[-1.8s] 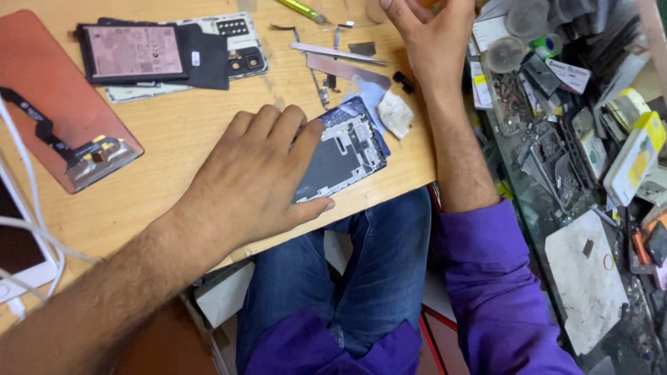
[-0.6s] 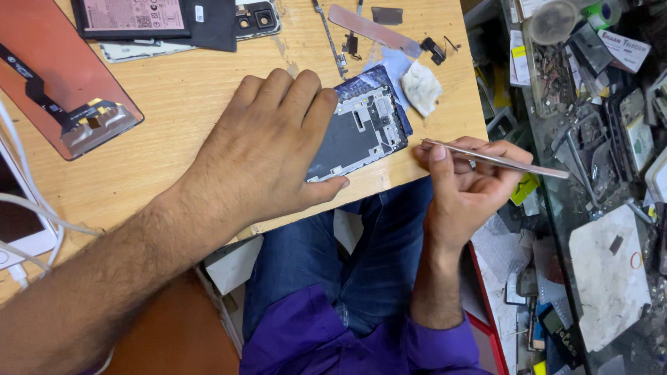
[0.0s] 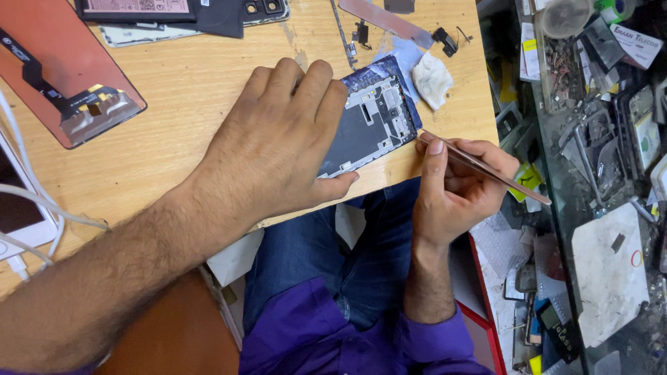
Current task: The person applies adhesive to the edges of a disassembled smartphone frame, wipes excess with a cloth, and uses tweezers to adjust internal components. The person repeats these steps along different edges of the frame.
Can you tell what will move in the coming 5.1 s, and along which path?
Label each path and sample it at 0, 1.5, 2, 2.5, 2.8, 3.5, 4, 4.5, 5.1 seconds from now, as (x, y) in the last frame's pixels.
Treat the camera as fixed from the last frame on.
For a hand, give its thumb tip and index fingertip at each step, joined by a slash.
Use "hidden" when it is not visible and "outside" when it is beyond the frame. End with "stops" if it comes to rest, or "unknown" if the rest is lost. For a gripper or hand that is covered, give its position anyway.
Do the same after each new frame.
metal tweezers: (486, 168) (438, 191) (441, 192) (441, 181) (442, 180) (448, 185) (438, 160) (435, 176) (427, 157)
left hand: (343, 179)/(322, 95) (343, 177)/(320, 95) (343, 176)/(320, 97) (342, 178)/(318, 101) (341, 178)/(320, 102) (340, 182)/(317, 104) (341, 182)/(323, 103) (342, 184)/(321, 103) (342, 180)/(318, 109)
right hand: (441, 142)/(468, 147) (421, 145)/(431, 154) (423, 145)/(432, 154) (419, 135)/(429, 145) (418, 128)/(427, 139) (415, 125)/(426, 135) (414, 121)/(425, 129) (410, 137)/(424, 136) (416, 133)/(427, 130)

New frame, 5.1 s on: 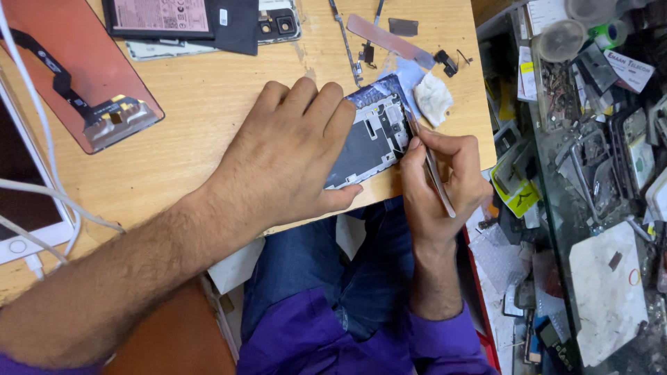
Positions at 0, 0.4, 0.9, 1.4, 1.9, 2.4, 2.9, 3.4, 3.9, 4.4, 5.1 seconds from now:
disassembled phone frame: (353, 147) (353, 146) (359, 141) (358, 142) (360, 145) (359, 145) (366, 139) (366, 137) (350, 131) (314, 131) (380, 138)
metal tweezers: (431, 167) (434, 169) (437, 163) (437, 144) (457, 135) (435, 142) (461, 197) (461, 196) (442, 184) (435, 187) (470, 188)
left hand: (349, 187)/(328, 120) (349, 188)/(329, 115) (351, 187)/(333, 113) (355, 190)/(332, 117) (352, 190)/(334, 120) (354, 189)/(335, 118) (353, 184)/(337, 111) (354, 187)/(334, 118) (337, 178)/(319, 114) (323, 180)/(304, 114) (368, 186)/(350, 117)
right hand: (421, 143)/(432, 140) (420, 134)/(432, 135) (420, 132)/(433, 134) (425, 122)/(435, 123) (427, 116)/(436, 114) (421, 121)/(430, 119) (447, 172)/(460, 176) (445, 171)/(456, 173) (429, 167)/(443, 159) (428, 167)/(440, 165) (454, 156)/(466, 160)

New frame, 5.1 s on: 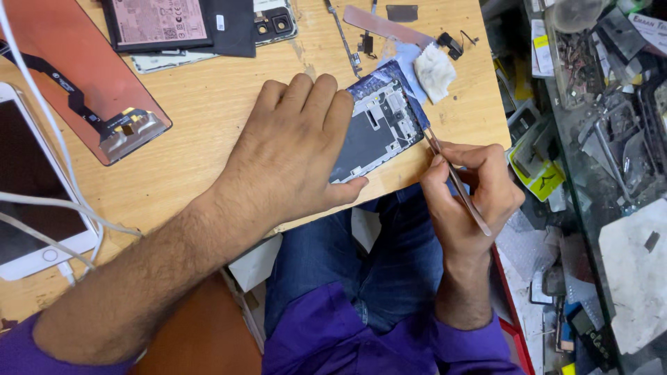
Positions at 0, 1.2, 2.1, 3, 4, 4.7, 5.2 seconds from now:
disassembled phone frame: (361, 135) (363, 145) (342, 163) (318, 143) (340, 162) (320, 158) (307, 150)
metal tweezers: (457, 181) (464, 135) (481, 145) (455, 136) (450, 182) (453, 176) (449, 172)
dark blue flat pad: (373, 81) (379, 95) (363, 138) (327, 112) (332, 110) stops
left hand: (353, 183)/(330, 116) (357, 192)/(338, 118) (310, 193)/(348, 118) (317, 184)/(303, 138) (374, 224)/(349, 155) (365, 218)/(331, 154) (358, 212)/(314, 153)
right hand: (440, 150)/(451, 153) (441, 113)/(451, 112) (463, 124)/(470, 120) (441, 123)/(445, 120) (421, 166)/(431, 155) (421, 156)/(435, 151) (420, 152)/(439, 148)

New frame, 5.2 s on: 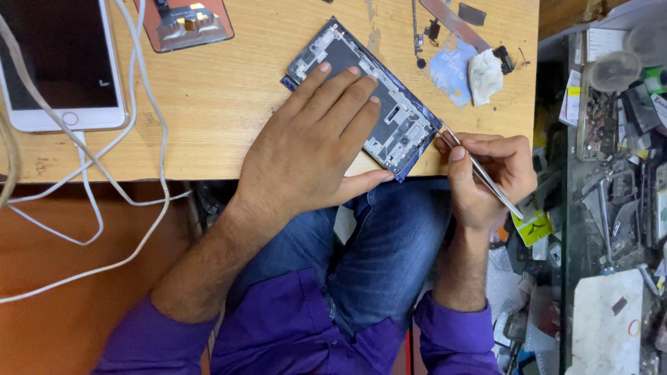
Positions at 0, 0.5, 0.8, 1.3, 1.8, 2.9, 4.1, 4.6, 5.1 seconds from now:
disassembled phone frame: (363, 99) (360, 94) (358, 93) (355, 90) (357, 80) (364, 84) (378, 133) (370, 124) (364, 122)
metal tweezers: (482, 173) (467, 160) (465, 158) (424, 75) (408, 24) (404, 28) (490, 170) (457, 147) (447, 143)
left hand: (388, 180)/(371, 103) (385, 175)/(373, 105) (387, 172)/(372, 108) (387, 169)/(372, 104) (382, 161)/(366, 102) (385, 167)/(373, 105) (373, 184)/(369, 80) (376, 171)/(350, 91) (374, 168)/(348, 88)
right hand: (461, 144)/(480, 148) (445, 133)/(463, 137) (442, 126)/(457, 131) (393, 53)/(408, 59) (375, 19)/(389, 13) (364, 16)/(383, 7) (473, 139)/(486, 140) (440, 118)/(454, 116) (429, 108)/(440, 113)

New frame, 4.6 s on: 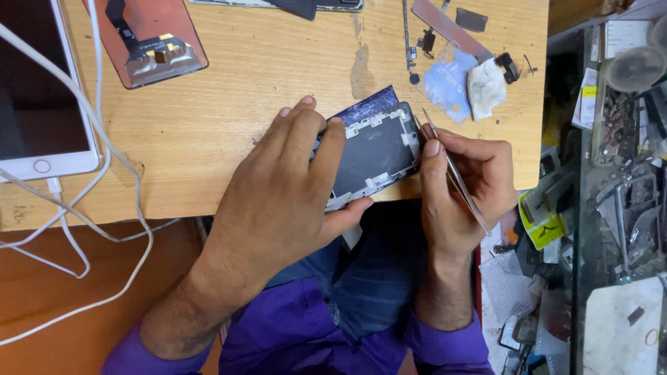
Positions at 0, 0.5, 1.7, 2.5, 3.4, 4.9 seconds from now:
disassembled phone frame: (356, 158) (351, 157) (355, 158) (336, 156) (322, 154) (317, 152)
metal tweezers: (454, 174) (443, 170) (464, 135) (471, 181) (433, 160) (414, 154)
dark blue flat pad: (367, 106) (367, 106) (367, 106) (370, 123) (232, 140) (232, 140)
left hand: (366, 205)/(333, 127) (364, 202)/(330, 124) (354, 207)/(334, 128) (319, 194)/(354, 131) (328, 201)/(351, 167) (328, 197)/(345, 167)
right hand: (435, 143)/(450, 141) (422, 134)/(434, 138) (429, 117)/(445, 119) (435, 155)/(453, 164) (401, 146)/(418, 148) (376, 136)/(393, 136)

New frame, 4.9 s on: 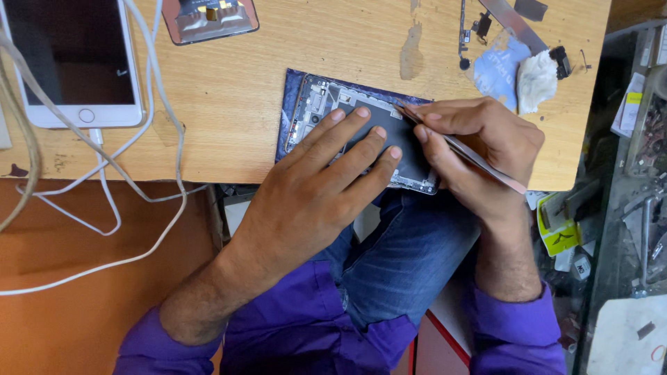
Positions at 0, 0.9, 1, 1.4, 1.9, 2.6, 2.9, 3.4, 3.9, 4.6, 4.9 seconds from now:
metal tweezers: (462, 149) (385, 96) (387, 93) (400, 89) (390, 93) (396, 76) (402, 51) (404, 55) (402, 36) (371, 20) (373, 24)
right hand: (423, 125)/(442, 127) (344, 85)/(363, 84) (339, 83)/(361, 82) (347, 86)/(369, 82) (345, 82)/(366, 84) (342, 74)/(364, 67) (344, 67)/(369, 54) (343, 62)/(368, 54) (337, 53)/(358, 47) (333, 30)/(338, 31) (339, 38)/(347, 33)

